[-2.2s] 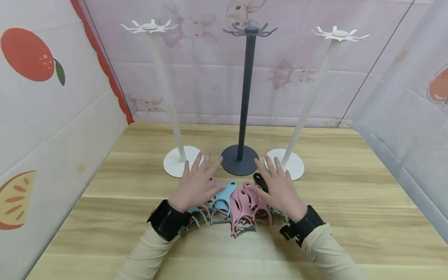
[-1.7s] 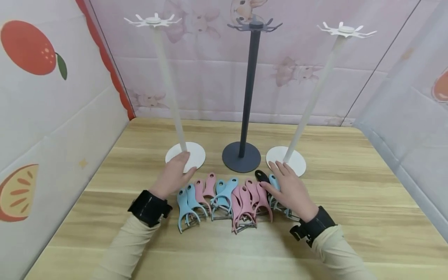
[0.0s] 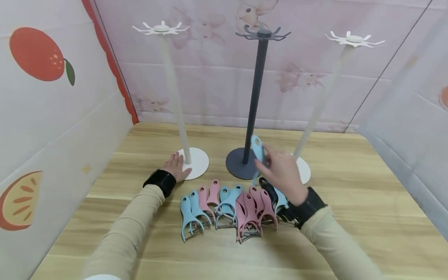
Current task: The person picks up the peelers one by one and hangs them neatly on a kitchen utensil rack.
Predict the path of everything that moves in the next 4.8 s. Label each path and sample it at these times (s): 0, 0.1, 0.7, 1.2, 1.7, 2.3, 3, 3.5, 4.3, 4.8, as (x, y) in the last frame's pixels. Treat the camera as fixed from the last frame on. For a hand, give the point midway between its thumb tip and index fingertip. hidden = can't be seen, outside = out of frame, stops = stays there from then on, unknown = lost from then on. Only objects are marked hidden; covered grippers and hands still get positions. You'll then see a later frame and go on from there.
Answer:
light blue peeler: (259, 156) (246, 143) (181, 72) (165, 58) stops
pale teal peeler: hidden hidden hidden hidden hidden hidden (288, 194) (292, 204) (271, 156) (230, 113)
right hand: (255, 154) (242, 141) (178, 77) (164, 67) (177, 93) (243, 152) (286, 197) (290, 201) (270, 160) (230, 117)

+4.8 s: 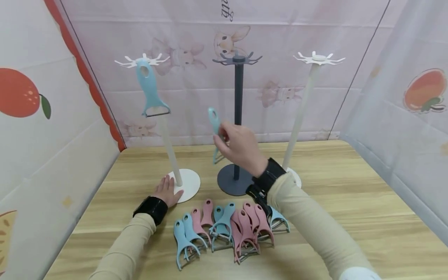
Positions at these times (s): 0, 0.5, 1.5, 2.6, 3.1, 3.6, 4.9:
pale teal peeler: (216, 132) (176, 84) (167, 88) stops
light blue peeler: (277, 217) (277, 217) (277, 217) (277, 217) (274, 210) (274, 209) (220, 139)
right hand: (216, 137) (174, 92) (177, 115) (259, 194) (267, 206) (270, 205) (220, 141)

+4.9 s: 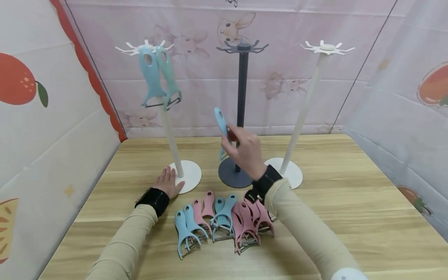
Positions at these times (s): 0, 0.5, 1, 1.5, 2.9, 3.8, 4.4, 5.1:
light blue peeler: (223, 131) (192, 86) (178, 66) (176, 70) stops
black peeler: hidden hidden hidden hidden (267, 201) (268, 196) (246, 175) (204, 103)
right hand: (222, 133) (193, 86) (178, 68) (180, 78) (262, 196) (264, 193) (238, 173) (201, 97)

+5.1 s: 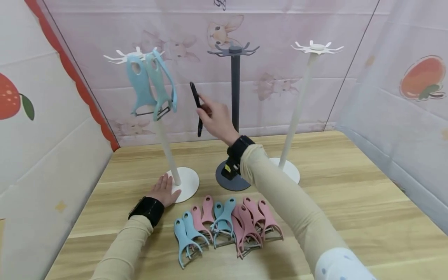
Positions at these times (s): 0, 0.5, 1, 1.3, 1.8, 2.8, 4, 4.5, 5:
black peeler: (198, 107) (178, 72) (166, 68) (166, 69) (165, 81) stops
pink peeler: (269, 218) (269, 218) (269, 218) (269, 218) (269, 218) (269, 218) (270, 215) (261, 207) (230, 162)
right hand: (194, 101) (176, 67) (165, 63) (167, 67) (188, 94) (247, 177) (264, 211) (256, 202) (225, 161)

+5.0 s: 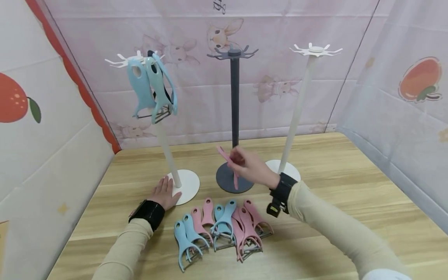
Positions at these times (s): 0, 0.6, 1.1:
pink peeler: (230, 164) (202, 112) (176, 74)
right hand: (226, 163) (198, 108) (174, 71)

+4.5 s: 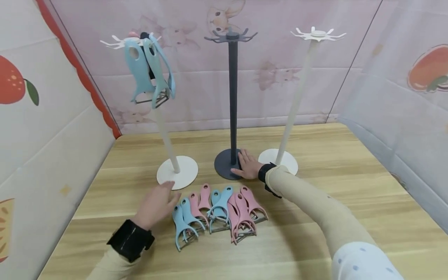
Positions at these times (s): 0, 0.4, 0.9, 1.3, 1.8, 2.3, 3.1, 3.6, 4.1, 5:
light blue peeler: (180, 225) (182, 226) (177, 229) (172, 209) (197, 140) (230, 70) (232, 66) stops
light blue peeler: (188, 217) (188, 217) (188, 217) (188, 217) (188, 217) (188, 217) (188, 217) (188, 217) (191, 219) (183, 206)
left hand: (174, 187) (182, 208) (178, 213) (170, 195) (194, 130) (225, 60) (206, 94) (194, 154) (191, 204) (183, 195)

